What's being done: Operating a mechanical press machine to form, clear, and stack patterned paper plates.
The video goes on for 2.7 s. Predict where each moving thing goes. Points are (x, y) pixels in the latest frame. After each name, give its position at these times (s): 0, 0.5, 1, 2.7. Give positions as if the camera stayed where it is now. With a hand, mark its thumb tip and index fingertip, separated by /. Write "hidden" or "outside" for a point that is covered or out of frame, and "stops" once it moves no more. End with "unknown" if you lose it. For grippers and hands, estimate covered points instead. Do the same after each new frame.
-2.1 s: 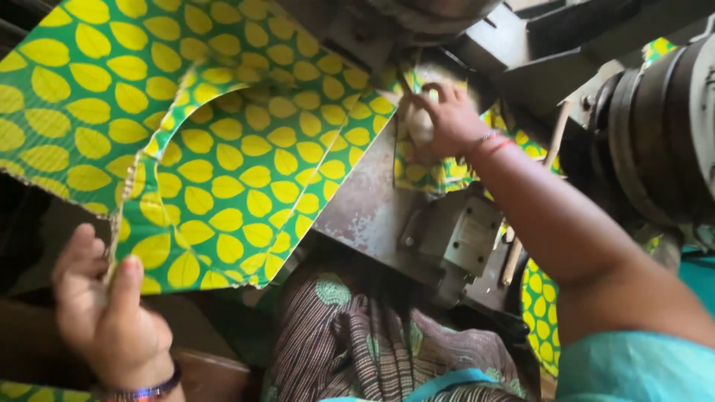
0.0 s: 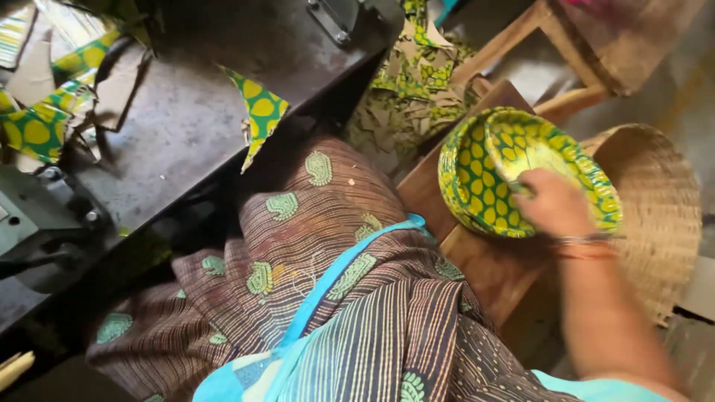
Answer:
leaf-patterned paper plate: (550, 168) (551, 195) stops
pile of paper scraps: (61, 84) (61, 84) (55, 93) outside
triangular patterned paper scrap: (257, 112) (257, 112) (257, 112) (58, 95)
right hand: (515, 196)/(522, 183) (407, 172)/(402, 132) (130, 163)/(61, 123) (167, 105)/(146, 79)

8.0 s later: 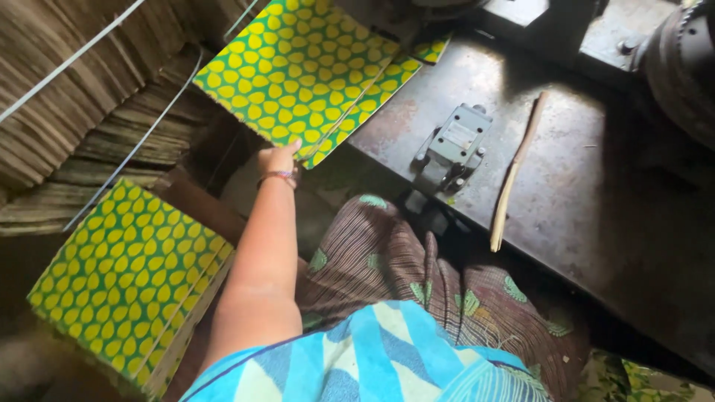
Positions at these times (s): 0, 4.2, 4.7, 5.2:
leaf-patterned paper plate: hidden outside outside (622, 240)
leaf-patterned paper sheet: (293, 73) hidden hidden (413, 94)

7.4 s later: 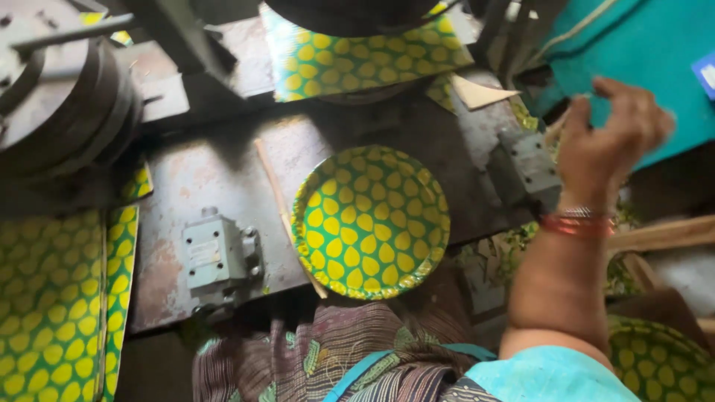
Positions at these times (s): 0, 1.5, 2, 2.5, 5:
leaf-patterned paper sheet: (50, 307) (50, 307) (50, 307) (50, 307) outside
black valve lever: hidden (612, 252) (602, 267) (608, 267) hidden
right hand: (571, 109)/(583, 90) (620, 250)/(610, 239) (605, 255)/(598, 243) (612, 264)/(603, 252) (302, 329)/(285, 308)

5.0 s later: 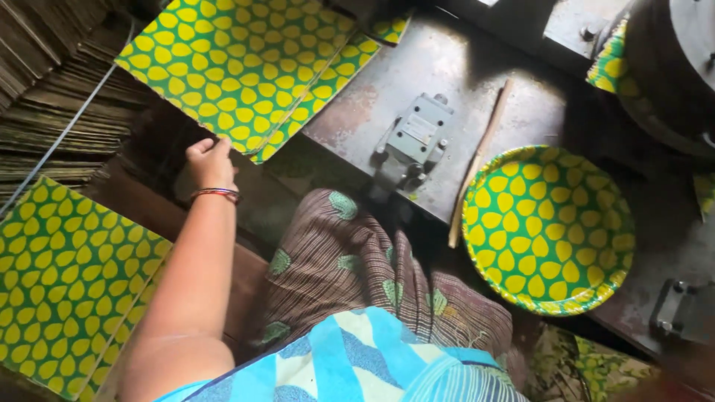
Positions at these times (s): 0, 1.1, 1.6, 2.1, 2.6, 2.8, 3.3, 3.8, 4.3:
leaf-patterned paper sheet: (235, 65) (205, 81) (202, 69) (190, 62) (179, 57) (169, 61) (177, 99) (173, 98) (147, 122)
leaf-patterned paper plate: hidden hidden outside outside outside outside outside outside (271, 82)
left hand: (231, 137)/(217, 139) (182, 150)/(183, 148) (203, 151)/(194, 144) (201, 150)/(189, 140) (189, 148)/(179, 138) (179, 151)/(168, 140) (176, 194)/(161, 180) (167, 191)/(155, 179) (140, 229)/(135, 215)
right hand: (575, 221)/(594, 193) (420, 119)/(433, 113) (418, 123)/(434, 119) (421, 124)/(436, 120) (435, 131)/(450, 124) (411, 168)/(421, 138) (406, 14)/outside outside (343, 93)/(317, 94)

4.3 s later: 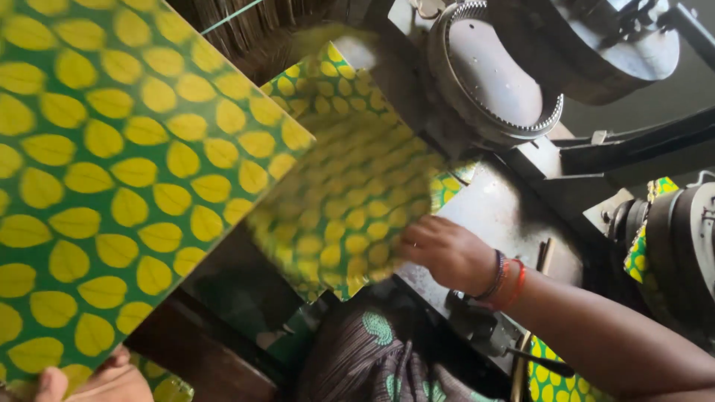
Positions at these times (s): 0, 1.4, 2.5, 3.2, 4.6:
leaf-patterned paper sheet: (112, 184) (497, 72) (508, 73) stops
leaf-patterned paper plate: (341, 195) (360, 183) stops
black valve lever: (545, 363) (545, 363) (449, 389) (445, 372) (435, 370)
left hand: (76, 369)/(65, 338) (278, 322)/(278, 305) (270, 331)/(273, 311) outside/(257, 379) outside/(256, 384)
right hand: (435, 243)/(405, 236) (546, 146)/(558, 132) outside/(456, 390) outside/(448, 388) outside/(441, 389)

